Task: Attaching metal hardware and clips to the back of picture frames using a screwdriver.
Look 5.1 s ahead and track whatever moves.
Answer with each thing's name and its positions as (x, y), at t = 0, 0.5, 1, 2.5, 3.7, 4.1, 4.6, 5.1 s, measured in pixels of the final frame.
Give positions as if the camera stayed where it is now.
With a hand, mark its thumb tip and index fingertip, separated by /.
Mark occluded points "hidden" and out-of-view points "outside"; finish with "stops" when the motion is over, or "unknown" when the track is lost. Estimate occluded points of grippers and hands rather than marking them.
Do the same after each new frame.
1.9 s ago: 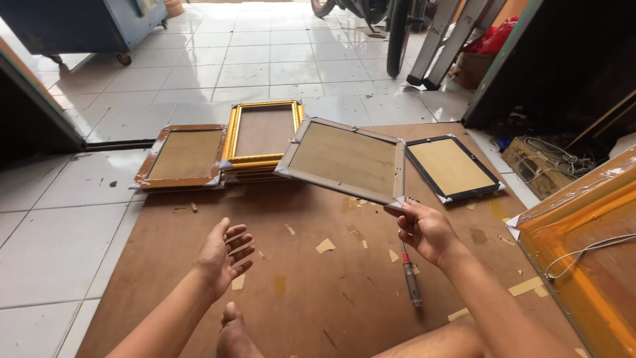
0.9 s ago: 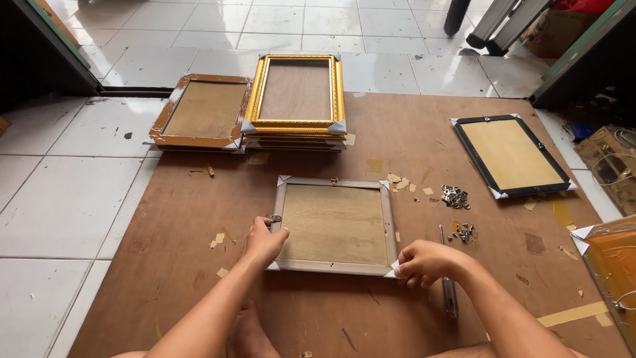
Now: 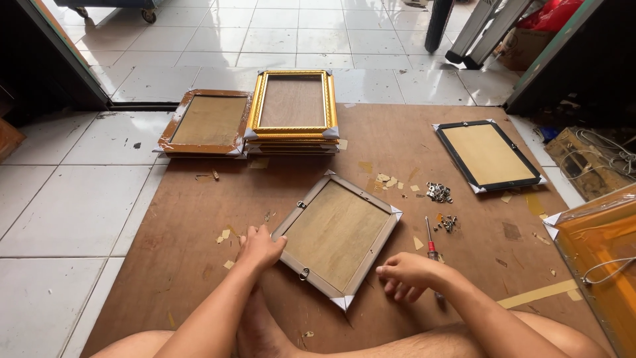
grey-beige picture frame: (336, 236) (342, 219) (345, 216) (340, 215) stops
screwdriver with clear and red handle: (432, 254) (432, 254) (432, 254) (368, 239) (363, 242) stops
left hand: (285, 240)/(267, 234) (307, 246)/(286, 245) (303, 247)/(291, 250) (330, 288)/(343, 266) (330, 287)/(344, 268) (329, 302)/(347, 269) (328, 303)/(346, 273) (327, 304)/(348, 267)
right hand: (378, 269)/(381, 278) (384, 224)/(388, 227) (388, 222)/(391, 220) (366, 241)/(366, 223) (359, 246)/(360, 230) (353, 240)/(368, 230) (355, 246)/(358, 238) (336, 250)/(335, 205)

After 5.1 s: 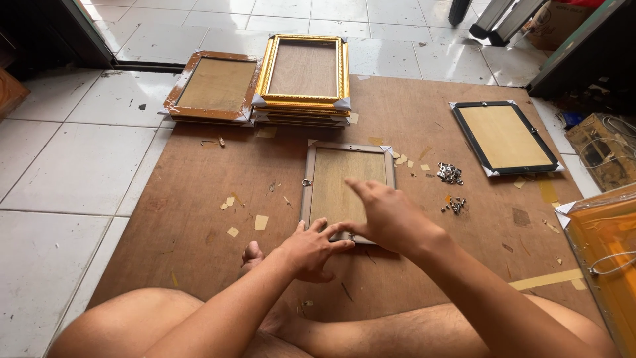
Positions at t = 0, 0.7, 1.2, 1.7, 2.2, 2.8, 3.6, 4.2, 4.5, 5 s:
right hand: (343, 226)/(345, 180) (357, 170)/(382, 190) (357, 230)/(355, 212) (362, 216)/(372, 184) (358, 217)/(365, 213) (363, 226)/(369, 189) (354, 218)/(360, 196) (359, 193)/(384, 206) (368, 210)/(376, 216) (369, 235)/(348, 193)

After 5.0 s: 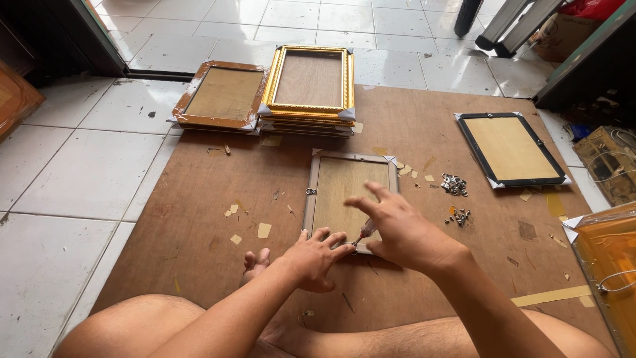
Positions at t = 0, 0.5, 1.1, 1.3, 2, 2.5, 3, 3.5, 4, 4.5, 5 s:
right hand: (372, 244)/(351, 203) (369, 219)/(385, 223) (369, 230)/(368, 223) (365, 231)/(375, 194) (374, 233)/(372, 225) (352, 220)/(369, 195) (361, 225)/(372, 232) (369, 231)/(370, 219) (360, 219)/(373, 232) (375, 231)/(372, 224) (366, 217)/(383, 220)

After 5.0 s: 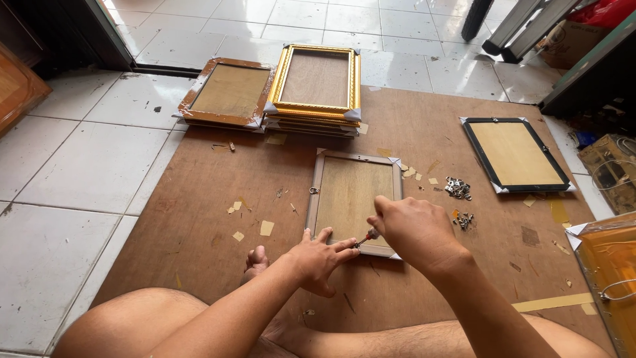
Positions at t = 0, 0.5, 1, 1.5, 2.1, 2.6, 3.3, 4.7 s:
right hand: (371, 218)/(388, 221) (383, 230)/(374, 236) (371, 215)/(390, 230) (375, 231)/(371, 229) (375, 219)/(392, 227) (370, 233)/(362, 228) (372, 229)/(388, 233) (366, 229)/(383, 235)

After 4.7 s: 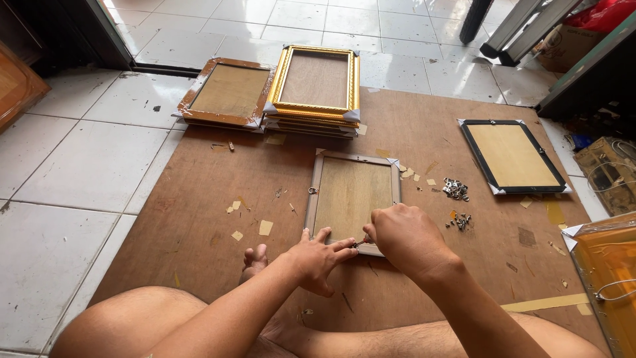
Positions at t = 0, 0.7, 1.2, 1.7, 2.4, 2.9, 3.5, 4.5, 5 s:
right hand: (366, 229)/(382, 235) (388, 229)/(374, 235) (379, 248)/(352, 193) (371, 217)/(386, 221) (376, 229)/(365, 232) (356, 211)/(387, 222) (368, 230)/(376, 236) (347, 226)/(361, 181) (373, 226)/(385, 229)

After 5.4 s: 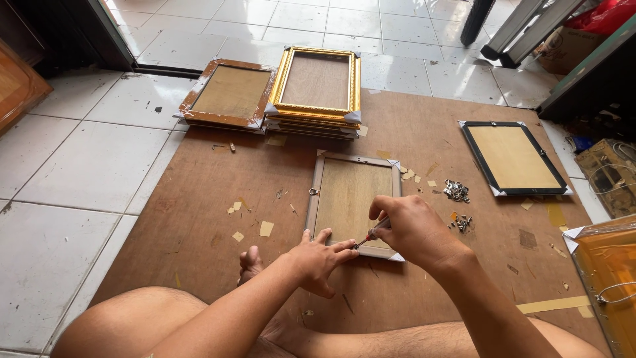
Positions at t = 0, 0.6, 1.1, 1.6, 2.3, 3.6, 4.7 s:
right hand: (375, 230)/(373, 223) (344, 246)/(360, 183) (375, 222)/(391, 229) (371, 234)/(380, 225) (349, 235)/(367, 178) (379, 232)/(370, 227) (371, 234)/(377, 213)

